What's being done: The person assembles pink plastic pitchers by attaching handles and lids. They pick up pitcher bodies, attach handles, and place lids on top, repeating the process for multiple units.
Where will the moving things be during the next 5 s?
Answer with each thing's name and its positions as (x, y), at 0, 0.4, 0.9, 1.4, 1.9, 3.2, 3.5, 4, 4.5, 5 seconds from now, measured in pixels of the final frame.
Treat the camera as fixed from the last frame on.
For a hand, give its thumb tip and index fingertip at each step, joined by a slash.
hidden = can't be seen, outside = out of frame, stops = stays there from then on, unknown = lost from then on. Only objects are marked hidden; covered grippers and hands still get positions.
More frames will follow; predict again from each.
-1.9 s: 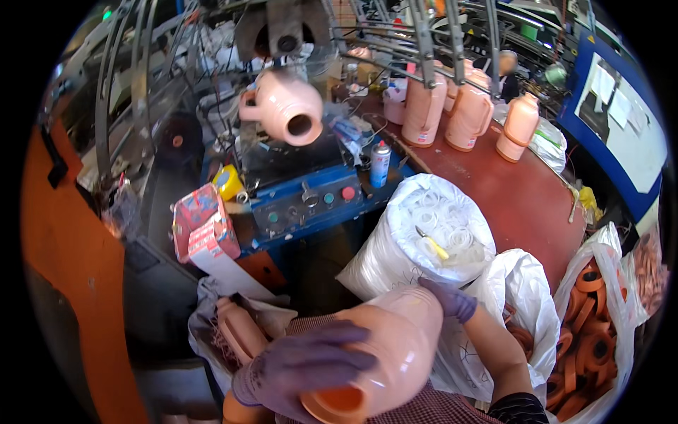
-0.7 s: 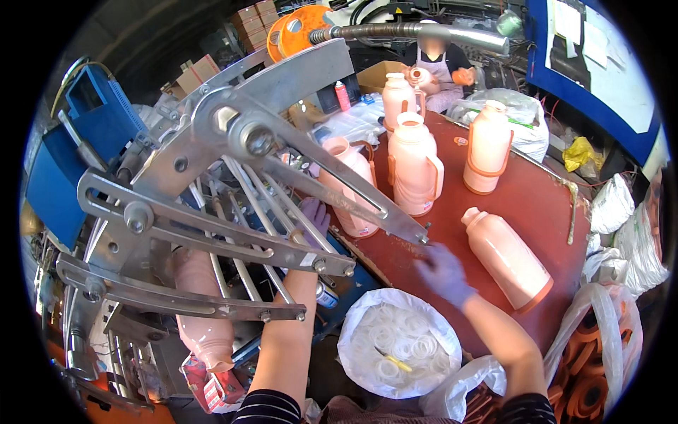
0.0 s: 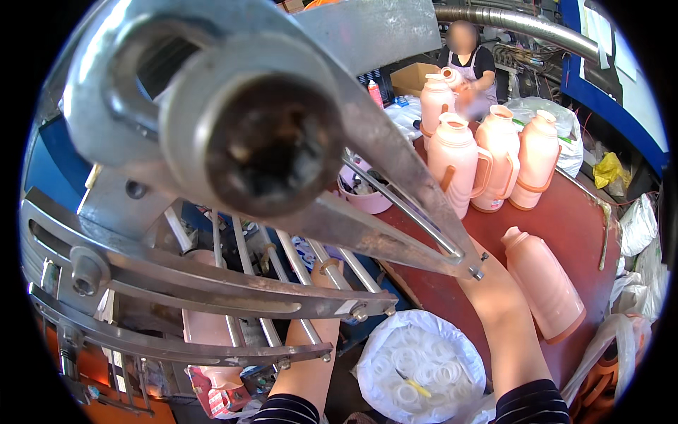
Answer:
left hand: (324, 255)/(330, 235) (327, 193)/(333, 173) (328, 178)/(332, 155) (334, 180)/(333, 167) (338, 177)/(340, 166) (345, 182)/(338, 162) (346, 176)/(340, 158) (342, 180)/(347, 164) (346, 178)/(346, 162) (348, 177)/(344, 159)
right hand: (393, 181)/(387, 179) (372, 161)/(362, 145) (360, 135)/(353, 133) (347, 129)/(345, 134) (338, 129)/(342, 131) (329, 129)/(333, 137) (340, 129)/(342, 134) stops

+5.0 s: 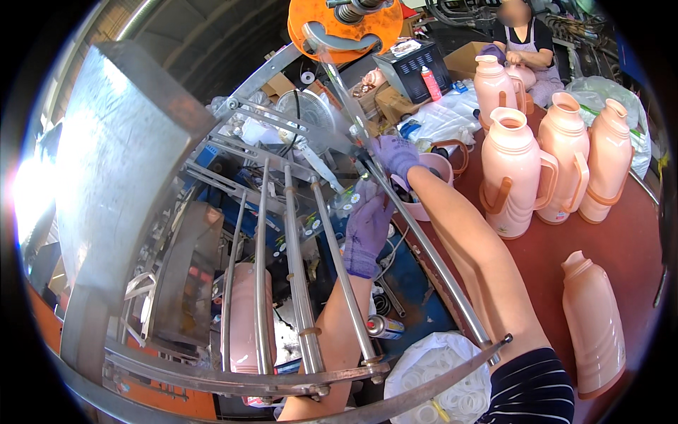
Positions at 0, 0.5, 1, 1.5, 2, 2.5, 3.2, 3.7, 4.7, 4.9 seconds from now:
pink plastic pitcher: (247, 320) (247, 320) (247, 320) (247, 320) (247, 320) (247, 320) (248, 361) (334, 423) hidden outside
left hand: (377, 199)/(374, 178) (388, 230)/(386, 208) (405, 422)/(413, 399) outside/(389, 413) outside outside outside outside outside outside
right hand: (371, 140)/(378, 148) (362, 139)/(365, 141) (368, 145)/(373, 146) (446, 210)/(445, 211) (451, 292)/(446, 291) outside (267, 405)/(251, 393) outside unknown

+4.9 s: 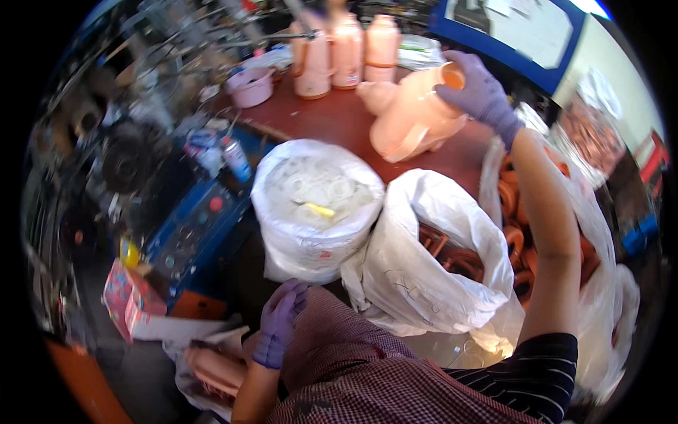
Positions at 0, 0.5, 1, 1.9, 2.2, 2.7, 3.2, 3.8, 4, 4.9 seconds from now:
pink plastic pitcher: (418, 114) (433, 121) stops
pink plastic pitcher: hidden hidden hidden (216, 386) (227, 364) (233, 362) (236, 361) (229, 360) (231, 365) (236, 403)
red and white sticker: hidden hidden hidden hidden hidden (245, 319) (251, 321) (261, 333) hidden hidden
left hand: (294, 291)/(299, 279) (254, 401)/(249, 398) outside (228, 417)/(214, 409) (241, 376)/(227, 366) (252, 378)/(235, 367) (255, 377)/(237, 366) (246, 392)/(221, 380) (201, 413)/(207, 397) outside/(216, 369)

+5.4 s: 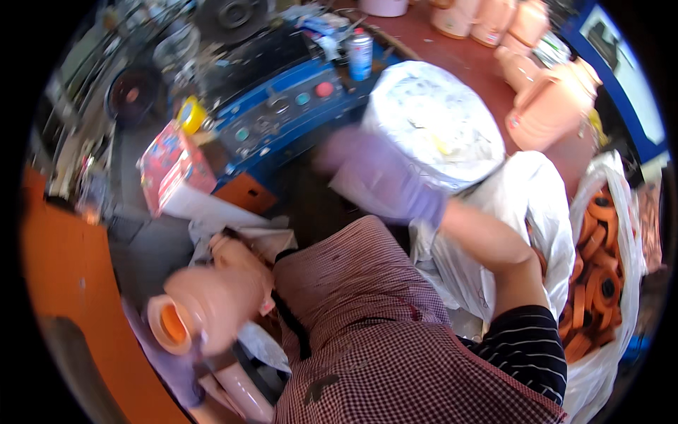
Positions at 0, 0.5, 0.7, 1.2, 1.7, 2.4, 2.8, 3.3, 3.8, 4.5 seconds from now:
pink plastic pitcher: (210, 307) (177, 294) (266, 267) (264, 270) (268, 258) (177, 131) (244, 3) (235, 0) outside outside
left hand: (202, 329)/(142, 289) (187, 303)/(122, 288) (298, 270)/(238, 227) (328, 274)/(279, 229) (326, 268)/(283, 227) (222, 213)/(136, 165) (305, 58)/(296, 0) (260, 42)/(271, 9) (257, 36)/(278, 9) (253, 37)/(275, 11)
right hand: (356, 177)/(346, 165) (455, 118)/(456, 119) (406, 137)/(400, 122) (314, 276)/(295, 272) (313, 275)/(304, 266) (340, 194)/(334, 184) (388, 249)/(382, 242) (391, 260)/(386, 255) (385, 259)/(379, 254) (373, 255)/(368, 251)

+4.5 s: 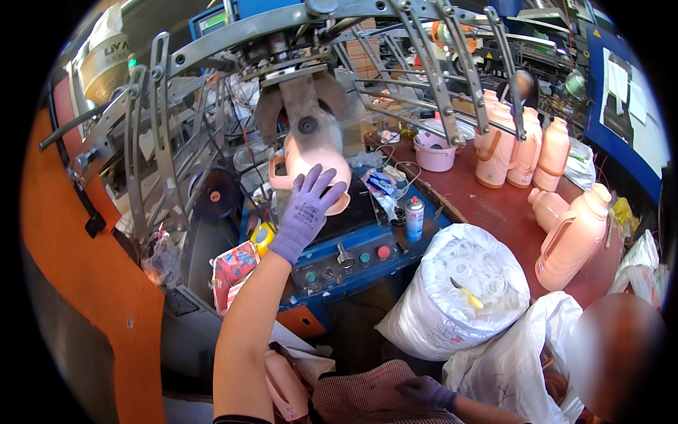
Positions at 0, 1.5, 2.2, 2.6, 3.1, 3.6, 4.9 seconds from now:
pink plastic pitcher: hidden outside (275, 409) (291, 403) (292, 397) (301, 395) (303, 388)
left hand: (323, 206)/(342, 188) outside (285, 422)/(280, 379) (304, 408)/(292, 375) (284, 391)/(291, 372) (298, 392)/(298, 370) (222, 379)/(244, 366)
right hand: (401, 391)/(397, 388) (320, 353)/(319, 348) (249, 314)/(246, 306) (246, 303)/(245, 300) (253, 330)/(251, 325) (333, 363)/(336, 361) (363, 413)/(360, 396)

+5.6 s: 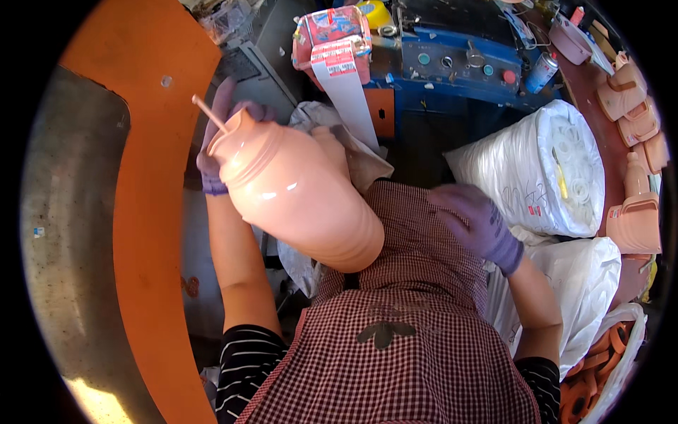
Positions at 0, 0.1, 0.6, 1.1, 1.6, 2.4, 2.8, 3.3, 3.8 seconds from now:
pink plastic pitcher: (299, 193) (308, 194) (347, 203) (329, 176) (358, 222) (280, 154) (399, 159) (414, 168) (411, 175)
left hand: (190, 173)/(231, 81) (200, 158)/(250, 75) (280, 130)/(338, 85) (260, 126)/(323, 56) (328, 269)/(386, 124) (242, 159)/(177, 113) (399, 188)/(376, 113) (439, 205)/(414, 140) (449, 216)/(443, 151)
right hand: (441, 220)/(434, 200) (428, 217)/(420, 194) (378, 154)/(382, 117) (401, 159)/(390, 126) (358, 242)/(344, 217) (553, 168)/(552, 158) (536, 167)/(529, 153) (453, 168)/(455, 151) (439, 216)/(430, 201)

